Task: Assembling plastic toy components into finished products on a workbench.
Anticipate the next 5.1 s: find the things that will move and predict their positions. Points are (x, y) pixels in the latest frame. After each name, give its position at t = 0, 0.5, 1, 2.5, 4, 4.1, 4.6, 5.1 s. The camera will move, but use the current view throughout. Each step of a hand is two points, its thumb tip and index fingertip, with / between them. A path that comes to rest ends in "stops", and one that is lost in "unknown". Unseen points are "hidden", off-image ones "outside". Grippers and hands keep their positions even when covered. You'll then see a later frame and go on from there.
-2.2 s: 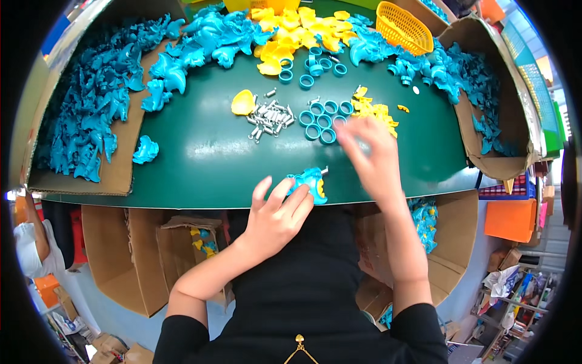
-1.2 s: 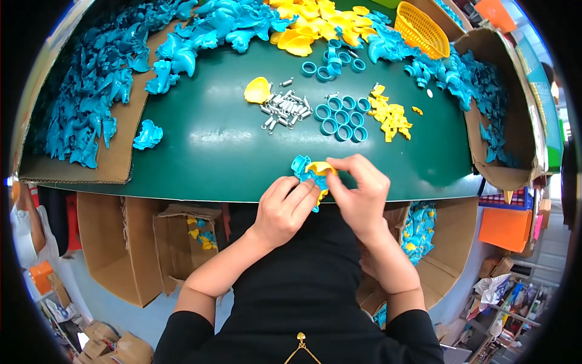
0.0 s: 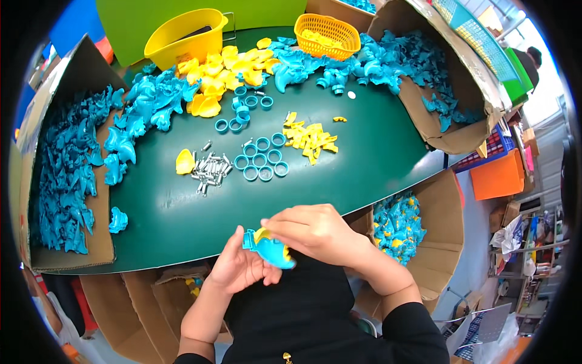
teal toy shell half with spring and yellow teeth: (271, 251) (282, 229) (269, 237) (284, 220) (307, 157) (375, 159) hidden hidden
yellow curved jaw piece: (262, 235) (263, 226) (249, 245) (285, 232) hidden hidden hidden hidden
teal toy shell cover half: (286, 76) (282, 79) (360, 129) (299, 239) (306, 155) (380, 165) hidden hidden
left hand: (229, 227)/(275, 236) (253, 242)/(272, 212) (239, 240)/(264, 213) (267, 239)/(269, 205) (220, 181)/(223, 174) (186, 160)/(189, 149) (160, 114)/(160, 108) (140, 124)/(138, 115)
right hand: (277, 236)/(268, 220) (284, 89)/(279, 66) (355, 122)/(362, 116) (287, 254)/(293, 207) (308, 158)/(312, 142) (371, 163)/(371, 153) (317, 152)/(321, 149) (248, 141)/(251, 138)

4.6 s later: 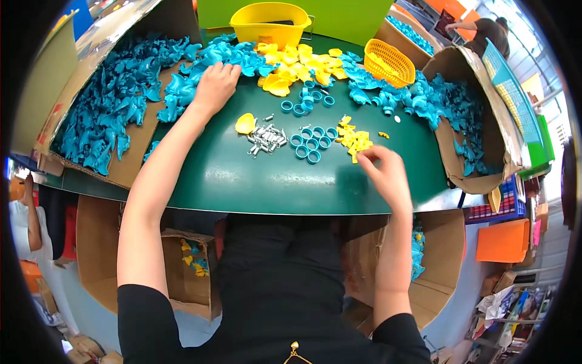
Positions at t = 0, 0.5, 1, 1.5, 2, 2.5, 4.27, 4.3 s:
teal toy shell half: hidden (222, 73) (296, 187) (296, 199) (293, 202) (293, 201) (316, 189) (316, 189)
small metal spring: hidden hidden hidden (327, 198) (306, 194) (305, 192) (322, 176) (321, 176)
small yellow teeth piece: (356, 157) hidden hidden hidden hidden hidden (323, 185) (322, 185)
left hand: (230, 78)/(233, 73) (214, 78)/(216, 70) (282, 176)/(285, 170) (287, 219)/(294, 208) (282, 219)/(288, 211) (284, 217)/(289, 211) (310, 207)/(317, 198) (309, 206)/(316, 198)
right hand: (361, 157)/(364, 157) (305, 130)/(308, 127) (315, 123)/(320, 119) (327, 198)/(322, 193) (308, 194)/(304, 190) (305, 192)/(304, 191) (326, 193)/(329, 191) (326, 193)/(330, 191)

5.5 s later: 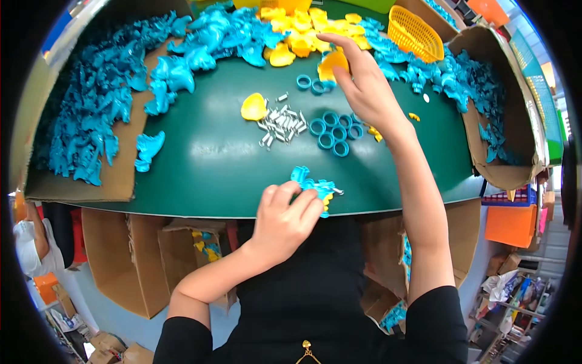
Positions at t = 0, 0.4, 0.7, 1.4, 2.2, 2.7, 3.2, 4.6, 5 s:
teal toy shell half: (314, 187) (305, 189) (303, 190) (335, 229) (350, 200) (354, 201) (357, 201) (344, 200) (330, 202)
small metal spring: (338, 191) hidden hidden hidden (354, 173) (356, 172) (342, 174) (336, 209) (332, 213)
small yellow teeth piece: (326, 201) (318, 211) (317, 210) (349, 222) (359, 192) (363, 191) (358, 182) (347, 193) (336, 195)
yellow curved jaw piece: (332, 64) (318, 185) (313, 182) (326, 213) (339, 186) (343, 187) (346, 201) hidden hidden
teal toy shell cover half: hidden hidden hidden hidden (453, 144) (453, 144) (438, 192) (361, 205) (347, 205)
bunch of teal toy shells: (443, 76) (443, 76) (443, 76) (443, 76) (440, 90) (436, 117) (439, 113) stops
left hand: (312, 210)/(314, 204) (304, 216)/(310, 208) (302, 213)/(306, 206) (312, 190)/(341, 211) (331, 174)/(354, 189) (337, 174)/(356, 188) (338, 201)/(356, 177) (348, 230)/(344, 172) (336, 227)/(331, 172)
right hand: (335, 76)/(324, 54) (321, 188)/(323, 180) (321, 182)/(323, 174) (362, 191)/(356, 176) (444, 54)/(445, 51) (439, 83)/(443, 81) (430, 189)/(447, 187) (342, 219)/(359, 184) (333, 229)/(346, 187)

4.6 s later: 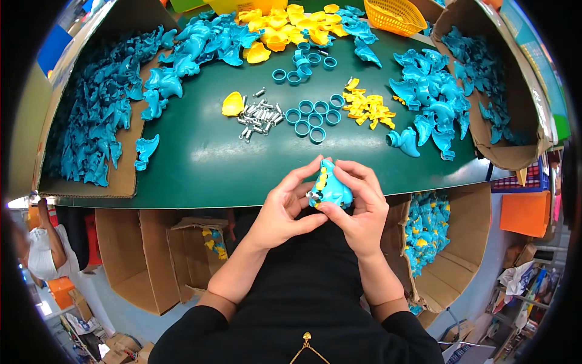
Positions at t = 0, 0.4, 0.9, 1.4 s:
teal toy shell half: (318, 185) (302, 187) (309, 181) (323, 165)
small metal spring: (311, 195) (304, 198) (276, 183) (347, 158)
small yellow teeth piece: (322, 178) (308, 180) (316, 169) (324, 159)
teal toy shell cover half: (336, 189) (320, 189) (322, 205) (325, 170)
left hand: (324, 216)/(318, 158) (307, 212)/(305, 158) (279, 198)/(292, 172) (293, 183)/(286, 156)
right hand: (319, 205)/(333, 168) (308, 215)/(316, 171) (309, 218)/(324, 185) (319, 180)/(327, 145)

